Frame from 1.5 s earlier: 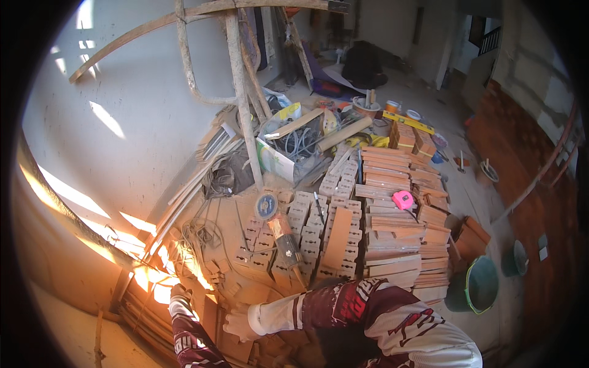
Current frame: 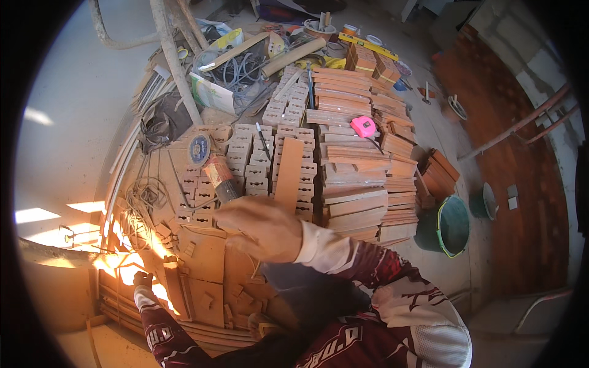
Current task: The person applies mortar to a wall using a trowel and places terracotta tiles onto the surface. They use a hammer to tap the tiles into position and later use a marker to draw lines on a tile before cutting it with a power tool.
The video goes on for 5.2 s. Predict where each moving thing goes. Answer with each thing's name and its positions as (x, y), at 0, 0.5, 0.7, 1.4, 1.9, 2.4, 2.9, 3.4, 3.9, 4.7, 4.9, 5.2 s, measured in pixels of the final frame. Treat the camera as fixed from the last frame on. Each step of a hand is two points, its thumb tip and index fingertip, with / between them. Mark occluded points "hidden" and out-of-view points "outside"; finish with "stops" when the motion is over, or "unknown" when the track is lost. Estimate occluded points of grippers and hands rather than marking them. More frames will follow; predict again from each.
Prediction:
single flat terracotta tile: hidden (363, 271) (363, 271) (363, 271) (363, 271) (360, 273) (350, 278) (416, 259) (405, 226) (402, 221) stops
left hand: (152, 273)/(146, 274) (154, 268)/(148, 269) (155, 265)/(150, 265) (153, 268)/(148, 267) (153, 264)/(147, 263) (155, 264)/(150, 264) (163, 257)/(158, 257) (155, 253)/(150, 254) (147, 226)/(140, 227) (155, 205)/(153, 210) (163, 198)/(161, 202) (170, 198)/(166, 201)
right hand: (237, 241)/(223, 215) (374, 204)/(375, 195) (378, 206)/(379, 196) (387, 209)/(392, 198) (358, 206)/(363, 204) (357, 291)/(352, 278) (355, 281)/(351, 273) (414, 279)/(426, 268) (401, 223)/(403, 233) (377, 258)/(387, 244) (396, 267)/(404, 258) (407, 241)/(415, 230)

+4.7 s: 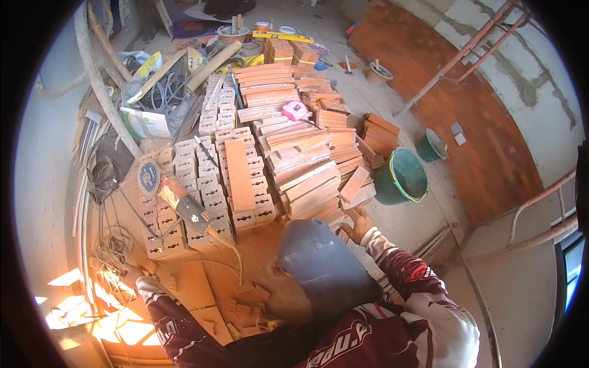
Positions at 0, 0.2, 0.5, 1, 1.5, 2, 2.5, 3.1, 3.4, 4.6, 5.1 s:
small stack of terracotta tiles: (341, 138) (341, 138) (341, 138) (341, 138) (341, 135) (345, 143) (415, 126) (401, 174) (398, 167) (393, 164) (393, 164)
bunch of terracotta tiles: hidden hidden hidden (317, 100) (317, 100) (317, 100) (317, 100) (317, 100) (317, 100) (315, 111) (383, 124)
left hand: (122, 258)/(122, 265) (126, 248)/(125, 254) (133, 246)/(130, 252) (102, 294)/(97, 297) (119, 286)/(111, 285) (133, 271)/(124, 271) (113, 270)/(104, 273) (126, 271)/(116, 273) (130, 270)/(121, 268) (129, 284)/(123, 283) (133, 272)/(125, 271)
right hand: (343, 224)/(347, 209) (364, 226)/(368, 215) (365, 199)/(367, 187) (330, 146)/(330, 128) (332, 151)/(328, 132) (337, 155)/(334, 147) (416, 127)/(421, 123) (396, 169)/(403, 173) (396, 165)/(404, 169) (313, 120)/(308, 116) (393, 114)/(400, 114)

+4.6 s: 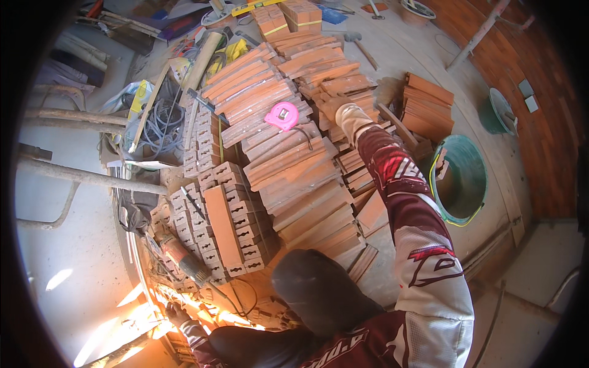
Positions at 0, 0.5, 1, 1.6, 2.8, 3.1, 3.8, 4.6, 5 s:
bunch of terracotta tiles: (329, 93) (426, 106) (470, 169) (452, 158) (452, 157) (453, 157) (452, 153) (450, 155) (455, 158)
left hand: (172, 302)/(169, 300) (175, 289)/(170, 288) (170, 288)/(165, 290) (167, 290)/(165, 291) (168, 291)/(165, 291) (169, 290)/(166, 290) (169, 293)/(166, 292) (170, 291)/(167, 290) (172, 291)/(170, 290)
right hand: (324, 110)/(319, 104) (436, 97)/(448, 94) (481, 159)/(492, 165) (451, 155)/(460, 154) (456, 146)/(455, 151) (455, 147)/(457, 150) (457, 143)/(459, 140) (454, 147)/(455, 147) (462, 146)/(458, 149)

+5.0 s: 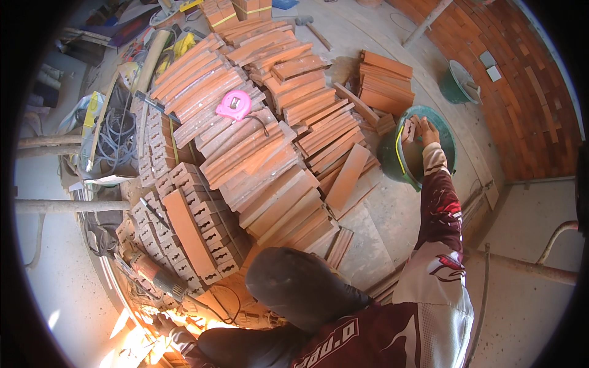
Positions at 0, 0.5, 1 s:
right hand: (422, 115)/(419, 119) (412, 121)/(416, 121) (414, 117)/(413, 120)

